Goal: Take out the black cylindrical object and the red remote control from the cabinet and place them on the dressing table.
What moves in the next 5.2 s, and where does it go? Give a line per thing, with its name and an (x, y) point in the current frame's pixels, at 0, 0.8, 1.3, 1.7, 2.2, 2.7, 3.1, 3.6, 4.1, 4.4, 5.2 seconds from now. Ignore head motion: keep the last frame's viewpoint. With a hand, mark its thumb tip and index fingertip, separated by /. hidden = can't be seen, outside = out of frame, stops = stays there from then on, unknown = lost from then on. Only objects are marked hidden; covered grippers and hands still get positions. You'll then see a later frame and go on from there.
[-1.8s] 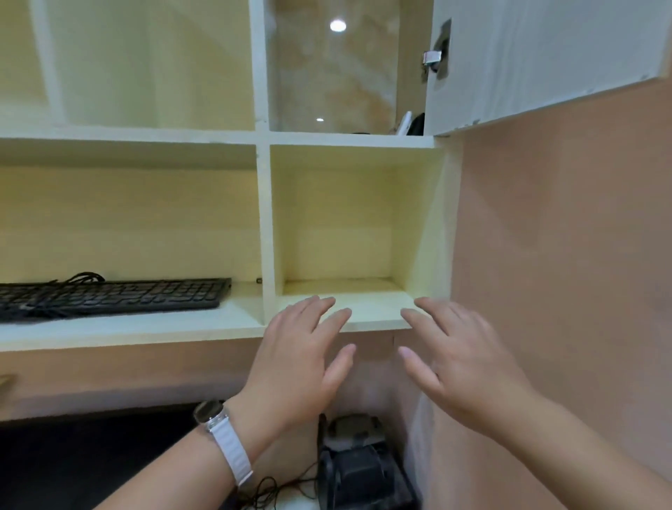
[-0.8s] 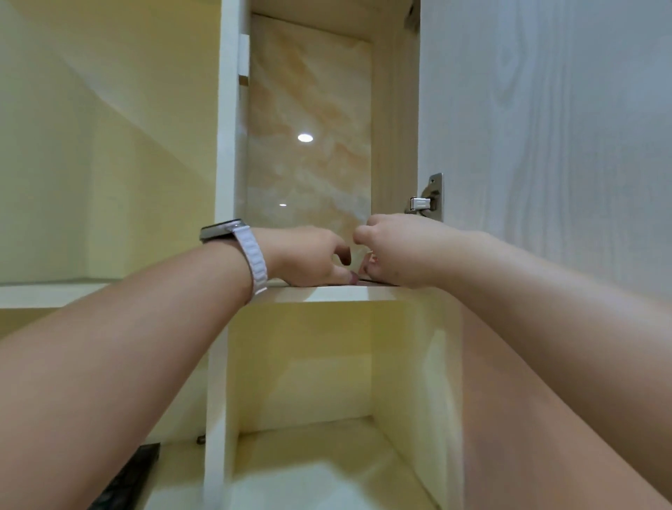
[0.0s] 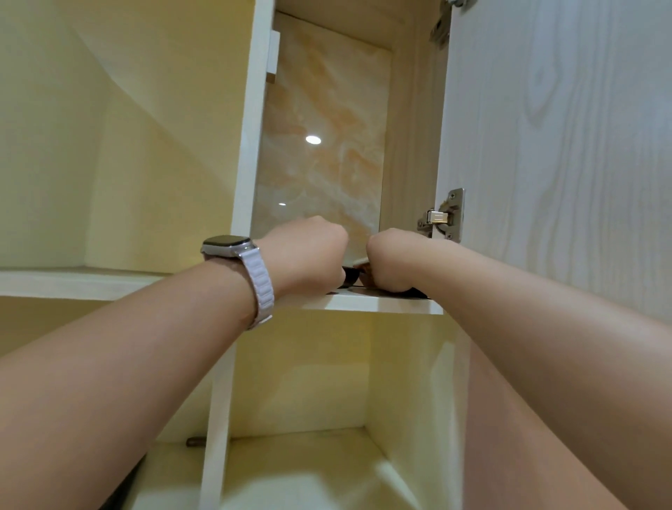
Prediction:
black cylindrical object: (349, 277) (341, 287) (384, 381) (407, 491) outside outside hidden hidden hidden hidden hidden
red and white remote control: (363, 267) (460, 298) (498, 428) outside outside hidden hidden hidden hidden hidden hidden
left hand: (334, 262)/(326, 262) (339, 278)/(309, 273) (365, 397)/(350, 396) outside/(402, 503) outside outside unknown
right hand: (377, 270)/(390, 274) (435, 324)/(469, 311) (464, 455)/(486, 427) outside outside unknown

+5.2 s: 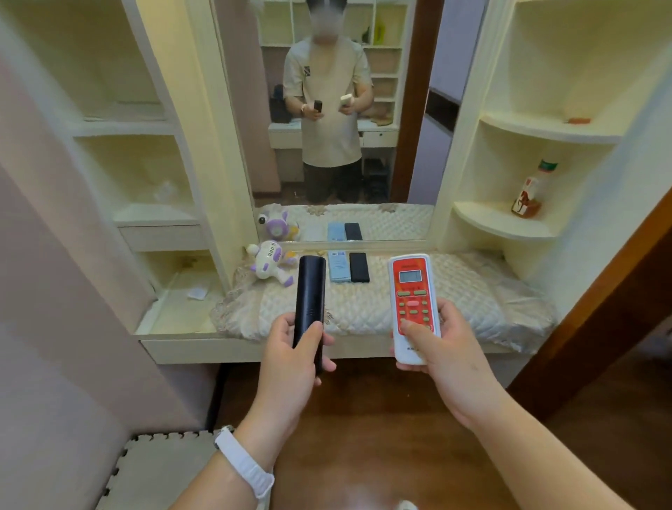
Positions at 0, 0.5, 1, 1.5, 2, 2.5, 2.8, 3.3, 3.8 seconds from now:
black cylindrical object: (310, 313) (387, 244) (396, 241) (383, 260) (385, 266) stops
red and white remote control: (414, 308) (453, 259) (445, 261) (427, 260) (412, 274) (404, 282) (405, 274) stops
left hand: (317, 321)/(314, 313) (403, 241)/(398, 235) (408, 237)/(404, 232) (388, 253)/(385, 253) (387, 259)/(386, 261) (390, 264)/(392, 262) (385, 258)/(378, 257) (365, 261)/(352, 261) (311, 362)/(288, 364)
right hand: (401, 320)/(409, 301) (459, 251)/(462, 243) (449, 243)/(450, 240) (423, 242)/(424, 239) (410, 254)/(411, 252) (406, 260)/(410, 263) (411, 251)/(413, 253) (381, 244)/(373, 246) (328, 328)/(311, 324)

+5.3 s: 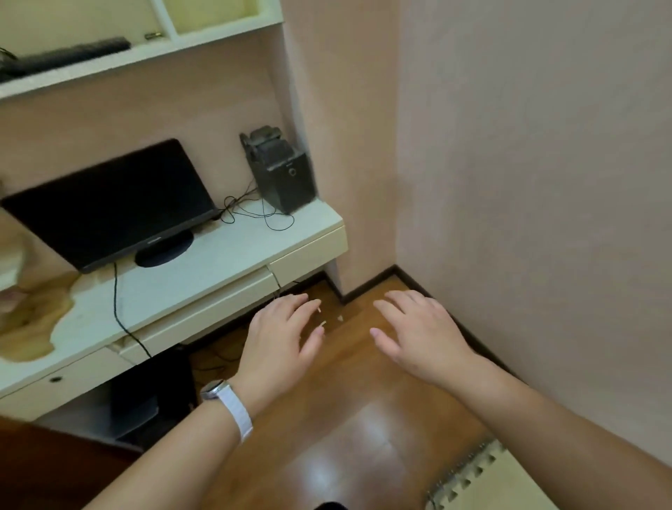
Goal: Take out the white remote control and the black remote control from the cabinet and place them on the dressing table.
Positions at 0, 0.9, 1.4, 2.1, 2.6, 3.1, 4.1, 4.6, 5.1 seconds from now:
left hand: (319, 326)/(315, 298) (233, 193)/(235, 185) (214, 149)/(214, 141) (218, 20)/(212, 9) outside outside outside outside outside
right hand: (375, 330)/(381, 310) (262, 191)/(273, 182) (237, 135)/(248, 128) outside outside outside outside outside outside

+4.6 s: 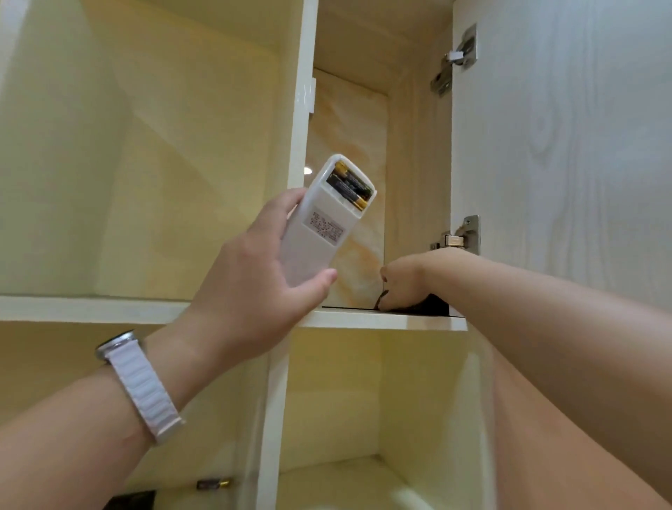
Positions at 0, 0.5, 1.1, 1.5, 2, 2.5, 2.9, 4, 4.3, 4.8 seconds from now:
white remote control with exposed batteries: (320, 231) (327, 242) (321, 246) (367, 382) outside outside outside hidden hidden hidden
black remote control with buttons: (422, 306) (409, 306) (441, 297) (511, 410) outside outside outside hidden hidden hidden
left hand: (340, 271)/(317, 188) (330, 282)/(316, 200) (342, 288)/(298, 211) (396, 414)/(348, 354) outside outside outside unknown
right hand: (378, 303)/(391, 291) (377, 309)/(399, 309) (407, 311)/(430, 296) (486, 420)/(492, 404) outside outside outside unknown

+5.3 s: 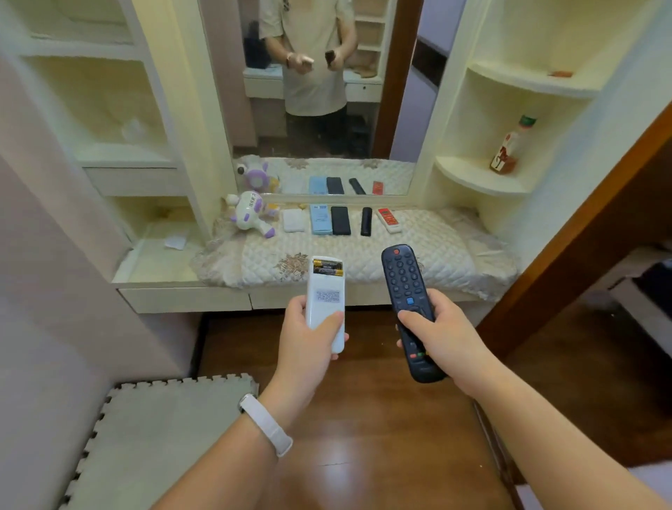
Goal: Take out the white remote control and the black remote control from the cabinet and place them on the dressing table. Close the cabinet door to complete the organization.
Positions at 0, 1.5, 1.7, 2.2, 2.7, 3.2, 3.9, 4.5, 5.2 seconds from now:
white remote control with exposed batteries: (327, 304) (399, 218) (404, 215) (412, 219) (411, 221) (411, 222) (411, 222) hidden hidden
black remote control with buttons: (413, 313) (439, 216) (436, 215) (429, 223) (432, 226) (429, 221) (429, 221) hidden hidden
left hand: (338, 310)/(325, 300) (406, 211)/(402, 208) (411, 208)/(406, 203) (415, 213)/(413, 209) (419, 216)/(415, 215) (409, 213)/(397, 212) (339, 260)/(318, 255) outside unknown
right hand: (400, 310)/(400, 303) (434, 210)/(435, 209) (431, 210)/(434, 210) (427, 219)/(425, 218) (432, 221)/(431, 219) (421, 209)/(417, 209) (349, 240)/(336, 239) (223, 459)/(189, 451) unknown

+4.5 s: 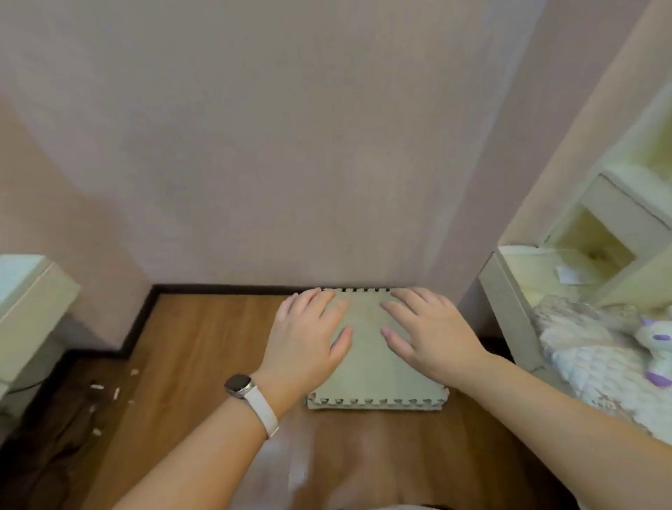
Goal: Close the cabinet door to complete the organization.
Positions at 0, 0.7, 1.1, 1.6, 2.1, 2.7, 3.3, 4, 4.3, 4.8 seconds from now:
left hand: (345, 329)/(342, 305) (148, 244)/(138, 228) (86, 198)/(69, 189) outside outside outside outside outside outside outside
right hand: (386, 331)/(390, 310) (178, 233)/(179, 220) (123, 181)/(120, 173) outside outside outside outside outside outside outside

